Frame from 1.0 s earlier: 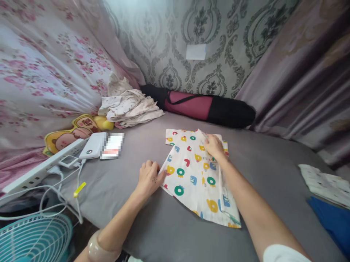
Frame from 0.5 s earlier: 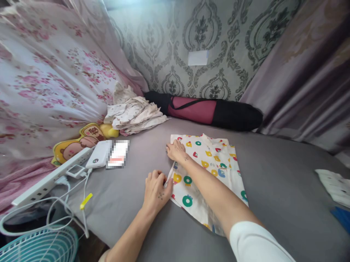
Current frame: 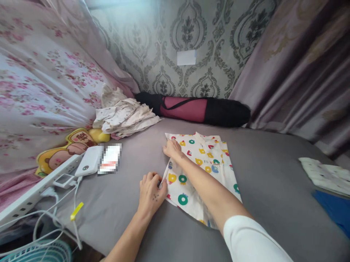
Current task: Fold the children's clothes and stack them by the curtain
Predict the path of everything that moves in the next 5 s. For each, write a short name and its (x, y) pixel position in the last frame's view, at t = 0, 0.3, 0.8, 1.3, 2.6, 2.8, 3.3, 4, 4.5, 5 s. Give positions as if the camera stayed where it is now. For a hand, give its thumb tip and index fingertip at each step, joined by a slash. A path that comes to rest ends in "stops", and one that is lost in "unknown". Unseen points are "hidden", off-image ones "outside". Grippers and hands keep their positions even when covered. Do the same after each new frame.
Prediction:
white child's shirt with colorful letters: (202, 175) (202, 180) (209, 182) (209, 183) (209, 182) (209, 182) (208, 179) stops
left hand: (163, 180)/(163, 183) (165, 181)/(165, 184) (176, 193)/(184, 186) (183, 194)/(190, 190) (185, 199)/(192, 198) (184, 199)/(192, 199) (179, 193)/(186, 186) (169, 181)/(173, 181) (166, 179)/(168, 178) (167, 182)/(173, 177)
right hand: (164, 147)/(167, 145) (180, 143)/(179, 140) (202, 147)/(202, 144) (203, 143)/(207, 143) (186, 144)/(189, 138) (186, 144)/(189, 138) (183, 144)/(187, 137) (176, 159)/(180, 149) (169, 180)/(172, 166) (182, 173)/(178, 165)

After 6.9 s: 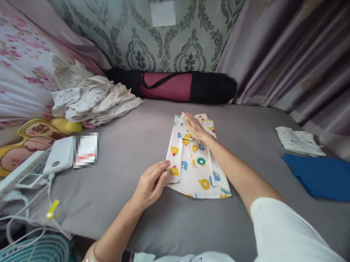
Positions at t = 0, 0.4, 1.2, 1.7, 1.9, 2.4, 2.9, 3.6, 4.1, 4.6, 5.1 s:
white child's shirt with colorful letters: (195, 155) (196, 155) (198, 156) (196, 154) (197, 155) (198, 156) (199, 153) (195, 140) stops
left hand: (166, 175)/(173, 167) (173, 178)/(175, 172) (180, 175)/(178, 178) (183, 170)/(182, 154) (183, 171)/(183, 158) (170, 188)/(175, 186) (170, 177)/(175, 179) (178, 137)/(174, 134) (173, 144)/(175, 137) (190, 151)/(188, 140) (187, 149)/(187, 140)
right hand: (185, 121)/(185, 116) (213, 172)/(210, 158) (219, 183)/(213, 185) (210, 173)/(208, 156) (212, 176)/(209, 160) (230, 199)/(220, 194) (230, 185)/(224, 188) (217, 145)/(216, 140) (220, 148)/(218, 141) (195, 157)/(191, 145) (193, 161)/(188, 149)

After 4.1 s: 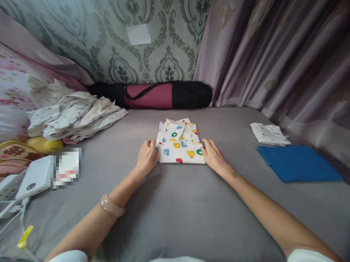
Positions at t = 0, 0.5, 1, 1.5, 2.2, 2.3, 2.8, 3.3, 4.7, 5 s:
white child's shirt with colorful letters: (179, 143) (179, 142) (180, 142) (179, 143) (179, 142) (178, 143) (178, 142) (178, 143) (178, 163) (178, 155)
left hand: (157, 149)/(159, 143) (175, 154)/(173, 144) (171, 153)/(171, 144) (172, 155)/(170, 145) (175, 153)/(173, 143) (172, 153)/(169, 142) (166, 159)/(164, 146) (158, 163)/(162, 161) (149, 162)/(153, 159) (155, 144)/(158, 143)
right hand: (201, 148)/(200, 142) (179, 159)/(175, 148) (177, 163)/(173, 152) (192, 157)/(189, 147) (184, 155)/(180, 144) (188, 154)/(183, 142) (192, 157)/(190, 143) (202, 163)/(198, 161) (210, 160)/(206, 159) (202, 143)/(199, 142)

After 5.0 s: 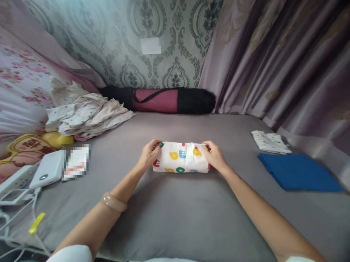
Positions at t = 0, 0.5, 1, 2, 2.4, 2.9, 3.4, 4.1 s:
left hand: (160, 145)/(163, 145) (161, 144)/(163, 143) (161, 144)/(158, 142) (173, 154)/(166, 144) (166, 155)/(161, 146) (178, 154)/(175, 146) (168, 151)/(165, 144) (151, 152)/(147, 146)
right hand: (204, 147)/(201, 146) (199, 142)/(197, 141) (202, 143)/(200, 142) (184, 154)/(185, 145) (193, 154)/(194, 146) (187, 152)/(188, 144) (179, 151)/(180, 141) (163, 154)/(166, 144)

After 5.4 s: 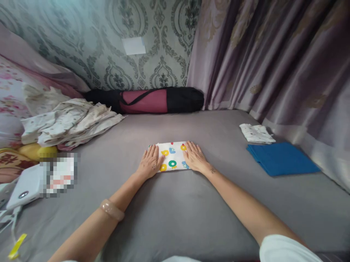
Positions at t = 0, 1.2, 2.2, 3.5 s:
white child's shirt with colorful letters: (173, 156) (175, 160) (229, 153) (254, 130)
left hand: (163, 156)/(157, 148) (163, 153)/(159, 150) (197, 145)/(190, 142) (182, 144)/(177, 141)
right hand: (184, 152)/(185, 144) (198, 163)/(198, 155) (244, 148)/(238, 140) (278, 129)/(288, 127)

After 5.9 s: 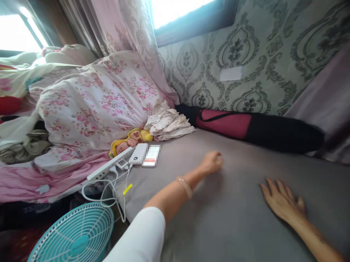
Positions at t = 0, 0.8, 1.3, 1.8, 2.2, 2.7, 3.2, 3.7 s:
cream baby garment with tiny print: (163, 121) (162, 122) (182, 129) (230, 197) (228, 195) (228, 196) (228, 195) (233, 197)
left hand: (220, 160)/(221, 156) (159, 130)/(158, 127) (190, 104)/(190, 109) (202, 179)/(202, 174) (198, 180)/(199, 179) (188, 172)/(190, 173) (189, 172)/(191, 175) (231, 202)/(226, 191)

